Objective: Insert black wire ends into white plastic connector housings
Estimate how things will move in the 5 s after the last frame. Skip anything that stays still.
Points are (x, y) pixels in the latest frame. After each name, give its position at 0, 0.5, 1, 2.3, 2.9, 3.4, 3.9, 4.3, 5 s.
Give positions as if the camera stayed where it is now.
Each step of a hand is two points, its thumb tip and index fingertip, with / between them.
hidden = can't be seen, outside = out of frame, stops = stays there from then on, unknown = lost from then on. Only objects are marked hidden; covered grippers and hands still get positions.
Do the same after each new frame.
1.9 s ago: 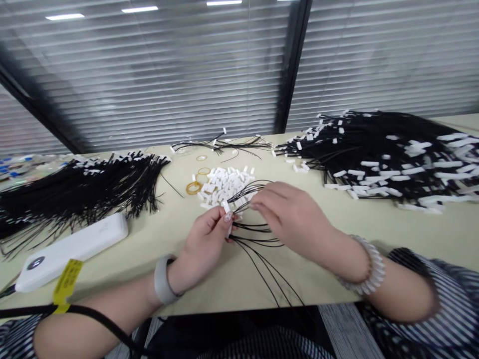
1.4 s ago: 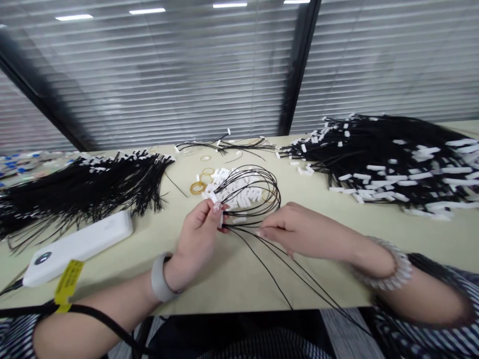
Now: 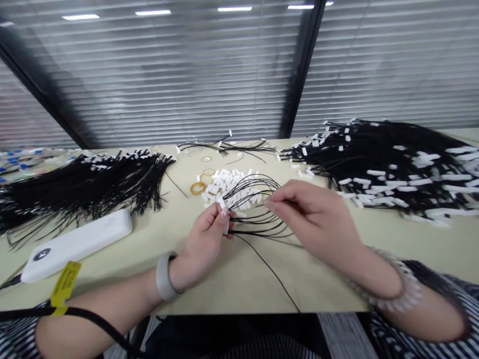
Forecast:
black wire bundle with white connectors: (251, 209) (251, 215) (251, 216) (244, 196) (232, 180) (235, 186) (247, 209) (250, 215) (249, 224)
left hand: (228, 209)/(233, 218) (237, 217)/(238, 227) (237, 218)/(237, 231) (210, 196)/(218, 205) (202, 188)/(207, 196) (206, 190)/(212, 199) (229, 205)/(231, 216) (233, 212)/(235, 222) (237, 216)/(234, 230)
right hand: (276, 201)/(273, 202) (258, 213)/(256, 222) (258, 215)/(263, 226) (267, 233)/(276, 245) (242, 235)/(228, 236) (328, 158)/(323, 139) (260, 208)/(256, 215) (257, 213)/(252, 220) (255, 218)/(255, 227)

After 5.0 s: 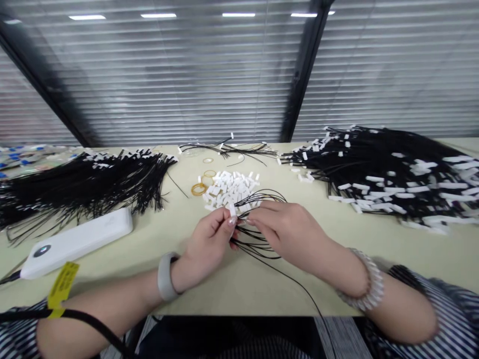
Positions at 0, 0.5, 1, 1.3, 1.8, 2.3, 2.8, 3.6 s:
black wire bundle with white connectors: (250, 225) (246, 201) (245, 200) (253, 209) (249, 214) (250, 216) (251, 219) (308, 209)
left hand: (238, 217)/(235, 231) (227, 203)/(229, 215) (221, 199)/(226, 210) (226, 206)/(230, 216) (232, 212)/(233, 226) (233, 213)/(232, 228) (235, 218)/(234, 232) (251, 267)/(256, 274)
right hand: (256, 220)/(255, 229) (262, 236)/(239, 240) (318, 167)/(317, 166) (291, 182)/(289, 183) (255, 211)/(261, 222) (252, 212)/(268, 229) (248, 215)/(263, 233) (353, 149)/(361, 147)

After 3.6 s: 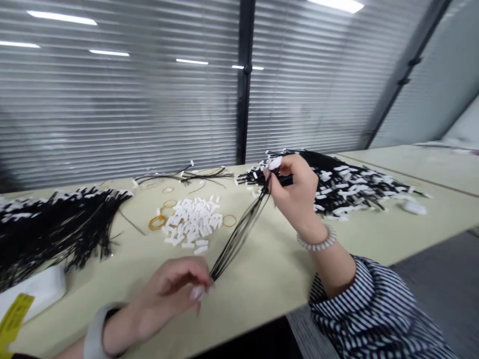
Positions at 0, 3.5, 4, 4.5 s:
left hand: (204, 288)/(210, 295) (242, 275)/(231, 137) unknown

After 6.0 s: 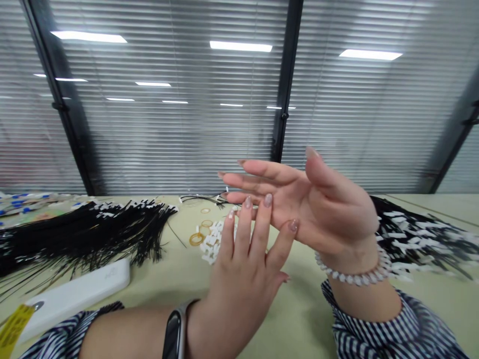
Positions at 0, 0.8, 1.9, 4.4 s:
left hand: (284, 276)/(292, 220) (277, 263)/(295, 217) (312, 172)/(380, 73) (227, 152)/(226, 154)

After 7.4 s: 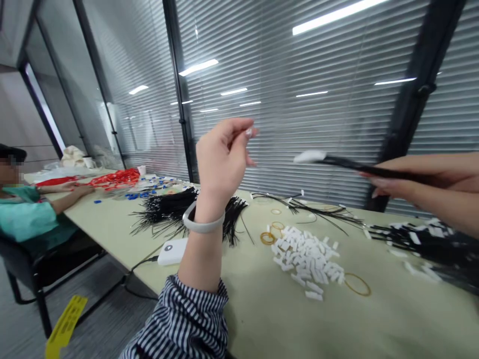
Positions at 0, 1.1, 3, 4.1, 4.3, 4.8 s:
black wire bundle with white connector: (367, 170) (267, 276) (290, 281) (290, 281) (292, 284) (296, 241)
left hand: (251, 130)/(256, 120) (185, 158)/(191, 146) (355, 209)/(346, 175) unknown
right hand: (374, 182)/(361, 172) (265, 270)/(268, 254) unknown

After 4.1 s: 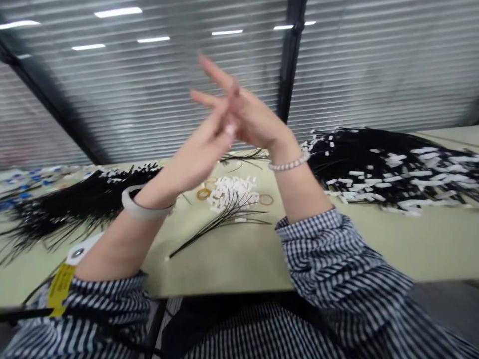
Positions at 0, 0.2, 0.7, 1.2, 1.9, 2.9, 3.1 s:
black wire bundle with white connector: (213, 224) (215, 225) (213, 189) (258, 202) (275, 243) (275, 234) (276, 234)
small white connector housing: hidden hidden hidden hidden (243, 216) (239, 208) (232, 219)
right hand: (213, 97)/(188, 65) (233, 147)/(230, 115) (238, 213)/(236, 163) (281, 195)/(273, 183) (247, 217)/(254, 217) (235, 216)/(236, 211) (229, 222)/(231, 221)

